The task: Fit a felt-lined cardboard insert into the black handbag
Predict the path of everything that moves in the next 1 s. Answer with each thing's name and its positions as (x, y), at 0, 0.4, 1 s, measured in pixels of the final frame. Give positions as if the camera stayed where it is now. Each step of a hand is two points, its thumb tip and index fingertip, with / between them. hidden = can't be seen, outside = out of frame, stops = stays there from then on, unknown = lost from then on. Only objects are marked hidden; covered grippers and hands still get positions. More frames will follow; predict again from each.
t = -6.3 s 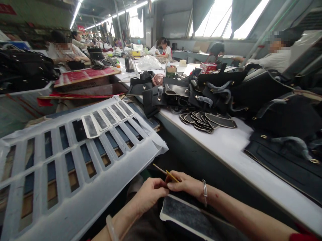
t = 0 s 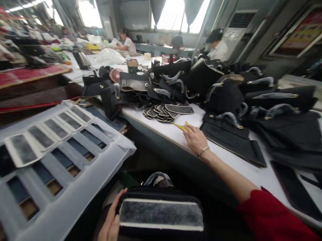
black handbag: (161, 199) (159, 201) (157, 206)
left hand: (117, 206)/(122, 191) (123, 191)/(131, 185) (121, 195)/(134, 179)
right hand: (186, 134)/(184, 130) (200, 193)/(187, 192) (187, 206)/(186, 186)

